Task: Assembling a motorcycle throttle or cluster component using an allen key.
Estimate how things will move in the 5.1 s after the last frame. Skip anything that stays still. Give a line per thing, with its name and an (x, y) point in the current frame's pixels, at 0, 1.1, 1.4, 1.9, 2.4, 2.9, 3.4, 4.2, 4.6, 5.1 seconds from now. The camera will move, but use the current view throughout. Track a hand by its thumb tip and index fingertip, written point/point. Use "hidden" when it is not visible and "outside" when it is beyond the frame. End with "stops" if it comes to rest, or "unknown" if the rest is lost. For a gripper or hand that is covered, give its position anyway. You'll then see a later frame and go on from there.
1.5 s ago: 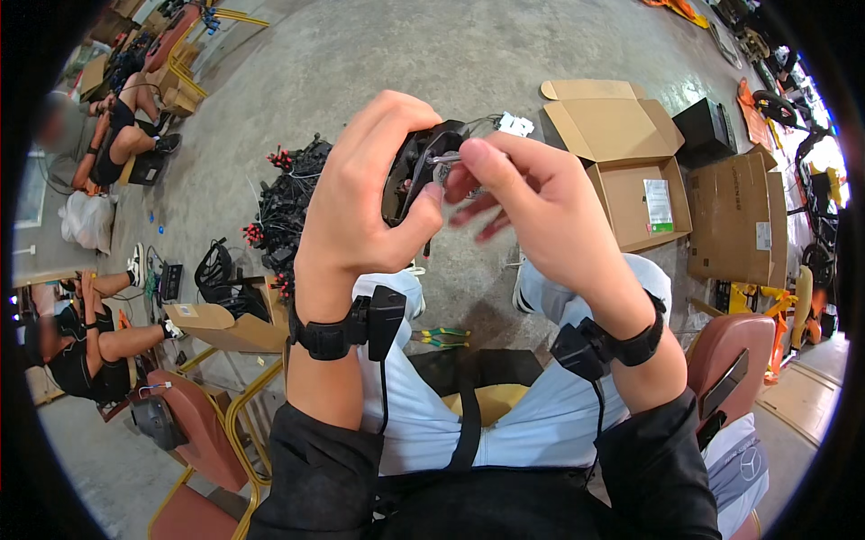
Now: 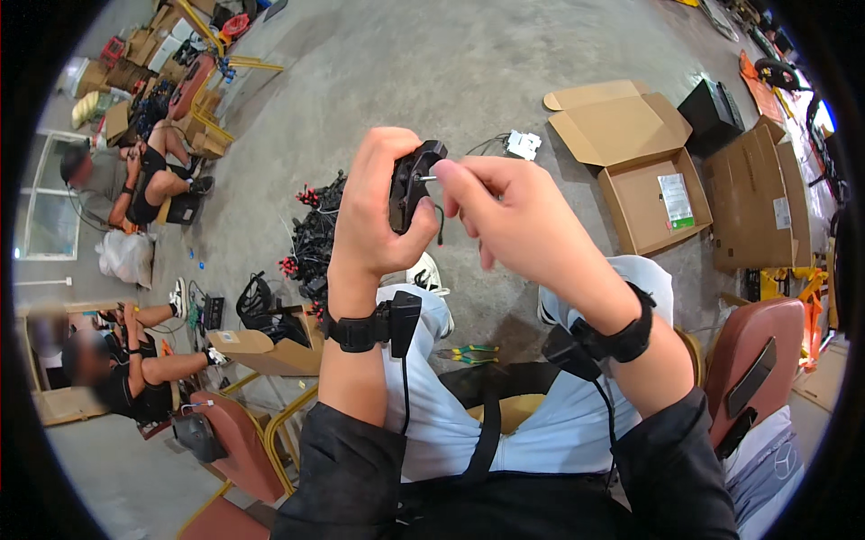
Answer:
black plastic throttle assembly with cable: (416, 184) (455, 148) (419, 175) (378, 198) (378, 202) (395, 196) (441, 190) (438, 186) (433, 185) (432, 180)
silver L-shaped allen key: (428, 178) (473, 147) (497, 130) (397, 181) (404, 191) (438, 174) (465, 189) (501, 169) (453, 180) (446, 177)
left hand: (423, 198)/(420, 151) (469, 167)/(462, 118) (433, 187)/(425, 146) (391, 210)/(378, 161) (394, 213)/(378, 166) (407, 210)/(397, 160) (454, 204)/(446, 156) (446, 203)/(441, 159) (445, 199)/(438, 155) (446, 193)/(438, 150)
right hand: (443, 183)/(458, 214) (490, 145)/(500, 190) (446, 185)/(461, 185) (409, 186)/(429, 207) (411, 185)/(433, 225) (447, 180)/(463, 213) (483, 175)/(490, 238) (466, 183)/(490, 190) (465, 172)/(474, 214) (463, 181)/(472, 195)

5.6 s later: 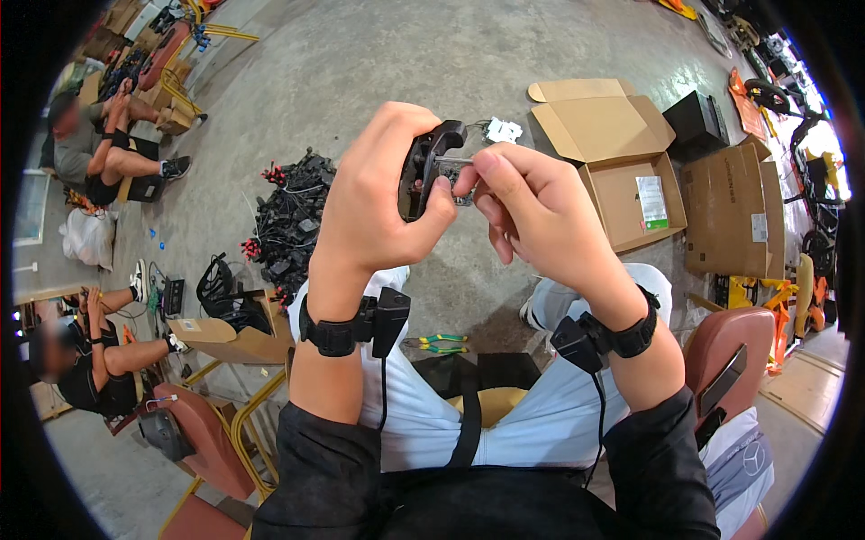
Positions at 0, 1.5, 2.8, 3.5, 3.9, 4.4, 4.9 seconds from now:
black plastic throttle assembly with cable: (426, 166) (428, 172) (428, 161) (437, 146) (440, 144) (419, 146) (452, 164)
silver L-shaped allen key: (458, 161) (452, 170) (454, 162) (459, 152) (468, 143) (540, 108) (535, 151)
left hand: (438, 180)/(437, 131) (439, 189)/(437, 142) (441, 189)/(447, 123) (455, 173)/(456, 157) (424, 128)/(466, 138) (451, 187)/(462, 151) (472, 212)/(471, 178)
right hand: (481, 160)/(463, 197) (472, 178)/(466, 194) (465, 184)/(467, 167) (469, 172)/(469, 161) (478, 164)/(475, 152) (523, 132)/(501, 127) (484, 170)/(536, 187)

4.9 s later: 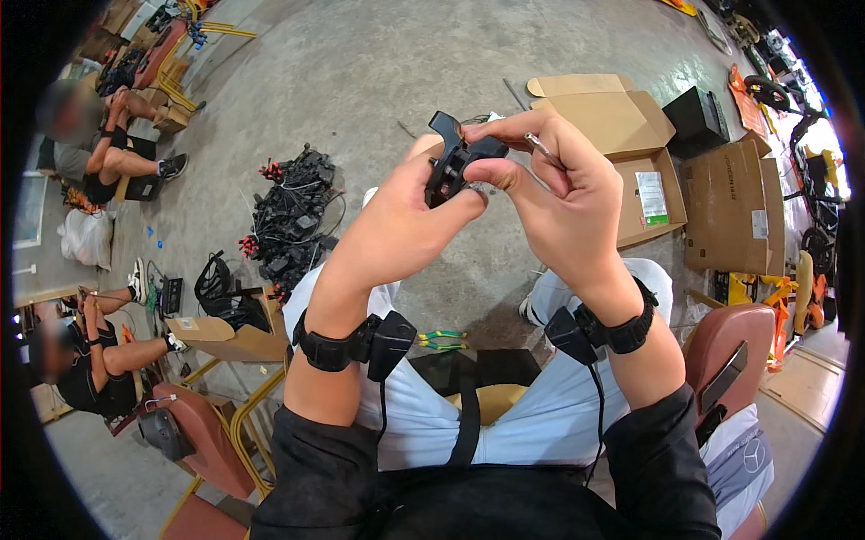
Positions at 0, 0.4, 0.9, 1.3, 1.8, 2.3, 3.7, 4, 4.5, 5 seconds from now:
black plastic throttle assembly with cable: (453, 158) (453, 163) (405, 138) (406, 133) (410, 137) (405, 136) (413, 140) (403, 135) (411, 139) (396, 134)
silver L-shaped allen key: (538, 144) (541, 149) (539, 92) (451, 146) (451, 149) (450, 153) (484, 203) (434, 157) (447, 159) (444, 155)
left hand: (473, 207)/(472, 172) (491, 195)/(489, 189) (464, 160)/(444, 156) (454, 159)/(452, 147) (446, 166)/(451, 149) (446, 168)/(454, 152) (445, 170)/(447, 156) (438, 163)/(438, 149) (440, 170)/(443, 149) (432, 168)/(437, 147)
right hand: (486, 163)/(539, 181) (481, 168)/(537, 187) (529, 116)/(519, 103) (478, 150)/(465, 196) (477, 143)/(463, 192) (470, 161)/(463, 187) (471, 148)/(464, 202) (458, 165)/(455, 176) (466, 150)/(460, 207) (456, 173)/(451, 173)

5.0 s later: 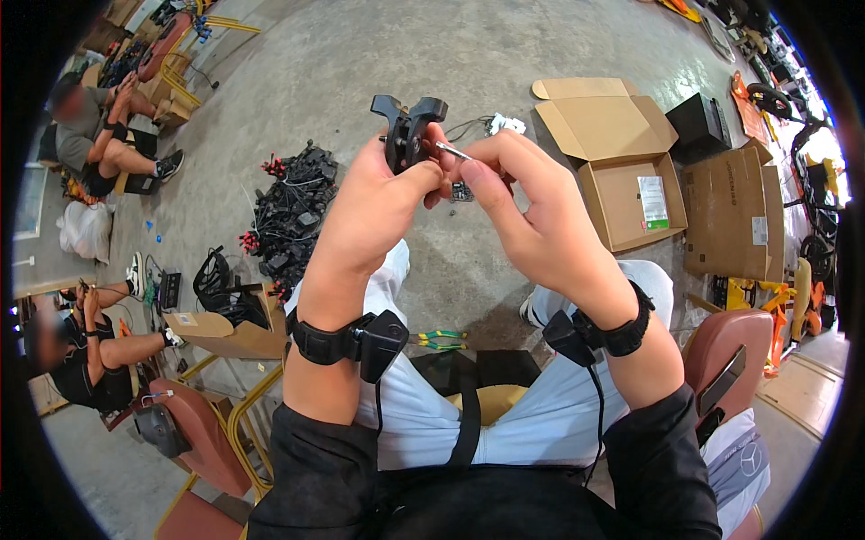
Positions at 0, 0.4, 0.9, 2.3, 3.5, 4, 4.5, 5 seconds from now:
silver L-shaped allen key: (457, 153) (445, 163) (452, 158) (442, 155) (439, 159) stops
left hand: (442, 165)/(448, 145) (445, 171)/(453, 151) (441, 161)/(448, 142) (435, 166)/(444, 134) (456, 159)/(443, 125) (447, 165)/(431, 121) (446, 150)/(428, 130) (448, 146)/(439, 150)
right hand: (469, 171)/(463, 172) (463, 166)/(459, 206) (471, 177)/(467, 170) (470, 157)/(454, 195) (458, 179)/(454, 164) (459, 185)/(461, 170) (456, 175)/(453, 177) (457, 178)/(463, 161)

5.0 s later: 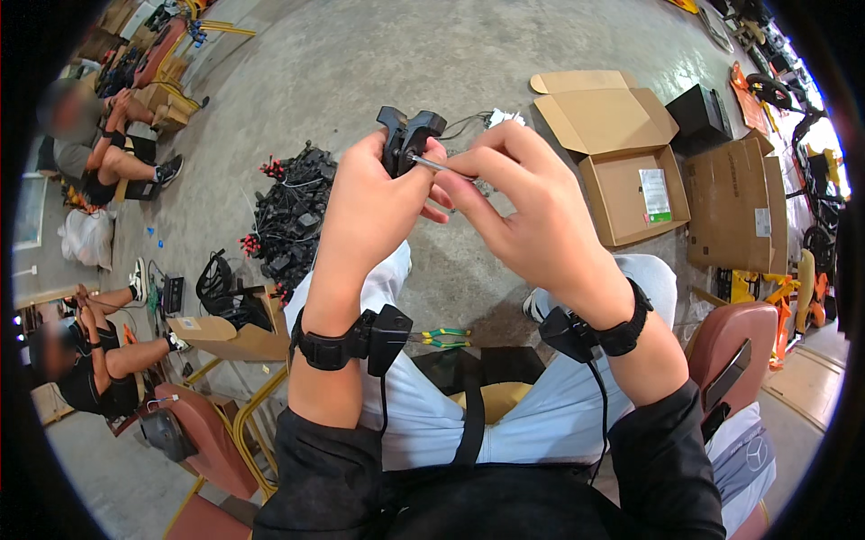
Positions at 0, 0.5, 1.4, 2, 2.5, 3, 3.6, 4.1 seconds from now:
black plastic throttle assembly with cable: (407, 139) (408, 140) (397, 137) (392, 134) (398, 132) (397, 125) (409, 130) (398, 127)
silver L-shaped allen key: (435, 165) (473, 218) (464, 217) (435, 150) (470, 208) (434, 147) (466, 215) (440, 150)
left hand: (441, 146)/(433, 150) (438, 145)/(426, 154) (432, 139)/(418, 149) (424, 146)/(417, 140) (428, 145)/(417, 138) (429, 132)/(427, 134) (445, 139)/(444, 141) (433, 137)/(435, 132)
right hand: (450, 178)/(456, 161) (451, 162)/(449, 199) (456, 169)/(441, 192) (453, 172)/(446, 177) (460, 149)/(442, 196) (448, 166)/(440, 177) (458, 152)/(440, 189) (450, 178)/(443, 158)

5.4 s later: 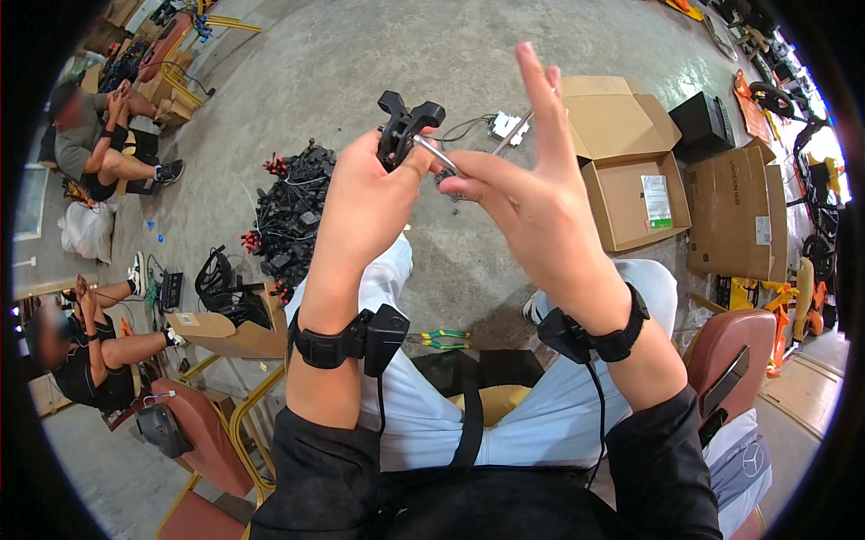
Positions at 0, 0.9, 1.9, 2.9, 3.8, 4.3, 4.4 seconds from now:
black plastic throttle assembly with cable: (404, 128) hidden hidden (393, 118) stops
silver L-shaped allen key: (466, 171) (572, 137) (584, 85) (641, 138) (497, 175) (467, 150) (451, 161)
right hand: (468, 179)/(459, 156) (648, 98)/(581, 94) (606, 82)/(589, 126) (614, 85)/(625, 162) (510, 128)/(504, 178) (487, 174)/(475, 190) (469, 166)/(461, 179)

